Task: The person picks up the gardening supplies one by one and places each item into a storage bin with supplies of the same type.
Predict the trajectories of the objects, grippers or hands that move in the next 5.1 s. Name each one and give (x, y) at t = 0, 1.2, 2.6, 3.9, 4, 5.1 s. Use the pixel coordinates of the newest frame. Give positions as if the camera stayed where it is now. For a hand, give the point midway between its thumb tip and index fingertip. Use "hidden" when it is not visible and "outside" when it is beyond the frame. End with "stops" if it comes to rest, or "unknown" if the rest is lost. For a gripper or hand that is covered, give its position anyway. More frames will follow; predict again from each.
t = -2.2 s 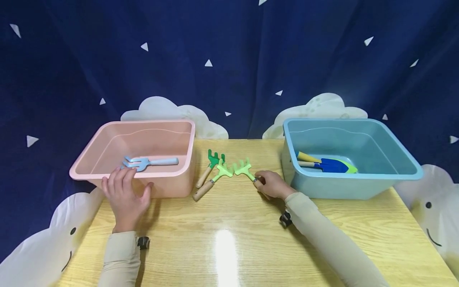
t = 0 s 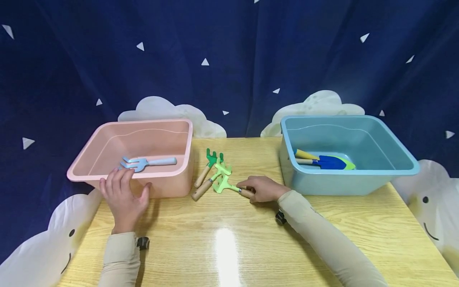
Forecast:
light green toy rake with wooden handle: (237, 189) (236, 191) (236, 193) (235, 176) (235, 176) (213, 153)
right hand: (246, 193) (245, 194) (243, 195) (244, 179) (243, 178) (223, 159)

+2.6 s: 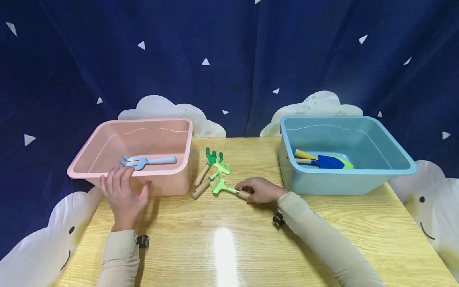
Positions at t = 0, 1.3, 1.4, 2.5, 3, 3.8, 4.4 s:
light green toy rake with wooden handle: (235, 191) (234, 174) (234, 174) (213, 152) (201, 147) (193, 144) (175, 135)
right hand: (242, 194) (244, 178) (242, 177) (223, 157) (212, 152) (205, 150) (187, 140)

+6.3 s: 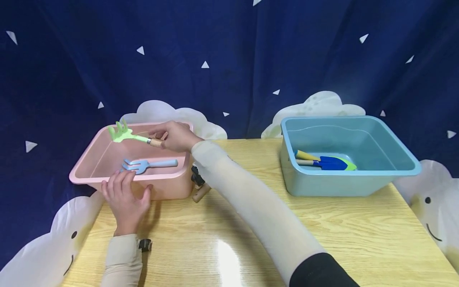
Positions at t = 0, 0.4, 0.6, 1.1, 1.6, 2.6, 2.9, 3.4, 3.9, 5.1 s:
light green toy rake with wooden handle: (144, 140) (154, 172) stops
light green toy rake with wooden handle: (207, 187) (207, 187) (207, 187) (207, 187) (207, 187) (211, 184) (211, 184) (211, 184) (217, 188) (223, 188)
right hand: (158, 139) (174, 138) (185, 133) (204, 133) (215, 153) (210, 184) (208, 185) (209, 185) (215, 189) (237, 188)

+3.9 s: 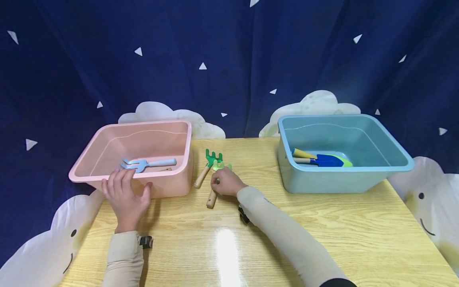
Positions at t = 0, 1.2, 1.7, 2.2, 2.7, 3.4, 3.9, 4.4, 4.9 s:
light green toy rake with wooden handle: (216, 185) (222, 185) (223, 185) (222, 184) (223, 188) (229, 187) stops
right hand: (214, 187) (235, 186) (232, 186) (231, 188) (233, 189) (238, 192) stops

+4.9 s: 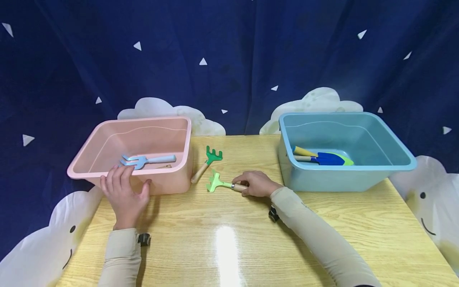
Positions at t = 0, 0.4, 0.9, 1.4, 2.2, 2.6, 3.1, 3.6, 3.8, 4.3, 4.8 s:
light green toy rake with wooden handle: (230, 186) (230, 185) (231, 182) (231, 170) (230, 158) (228, 153) (224, 148) (211, 144) (208, 143) (193, 138) (185, 137)
right hand: (239, 189) (238, 189) (239, 185) (240, 175) (240, 164) (237, 159) (233, 153) (221, 149) (218, 148) (203, 144) (196, 141)

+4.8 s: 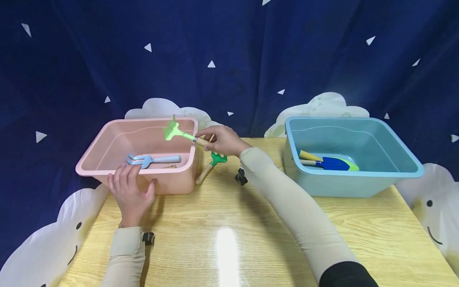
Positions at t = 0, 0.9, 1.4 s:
light green toy rake with wooden handle: (191, 138) (158, 135) (152, 136)
right hand: (202, 142) (173, 139) (167, 140)

